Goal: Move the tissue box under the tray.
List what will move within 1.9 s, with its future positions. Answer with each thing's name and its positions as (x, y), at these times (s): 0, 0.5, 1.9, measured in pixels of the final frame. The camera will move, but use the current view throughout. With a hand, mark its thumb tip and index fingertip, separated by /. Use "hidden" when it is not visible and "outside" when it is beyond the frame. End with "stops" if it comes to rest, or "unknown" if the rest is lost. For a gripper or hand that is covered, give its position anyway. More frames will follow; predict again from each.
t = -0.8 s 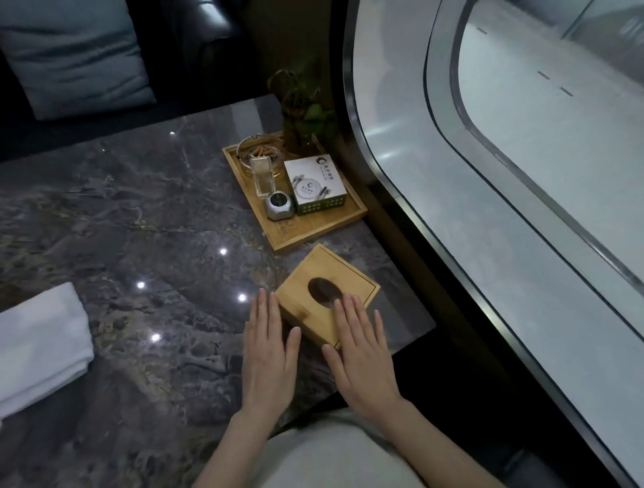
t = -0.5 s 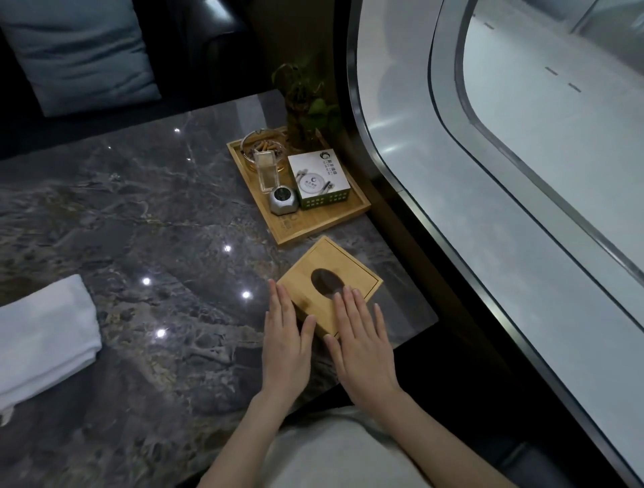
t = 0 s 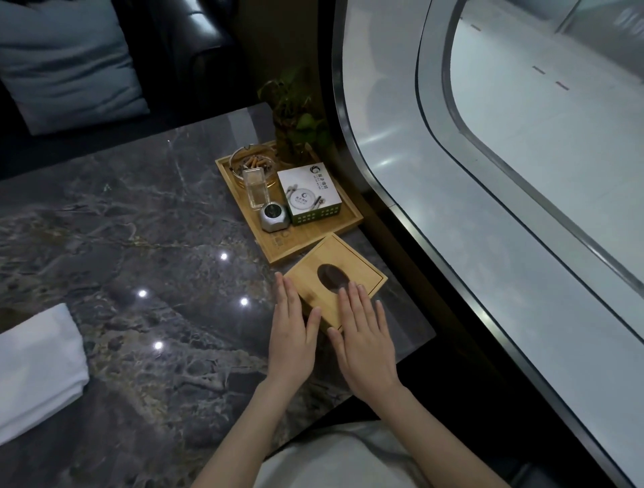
wooden tissue box: (334, 281) (349, 253) (359, 242)
left hand: (319, 304)/(283, 273) (334, 271)/(303, 237) (321, 232)/(315, 214)
right hand: (332, 320)/(345, 288) (342, 289)/(358, 260) (353, 249)/(349, 244)

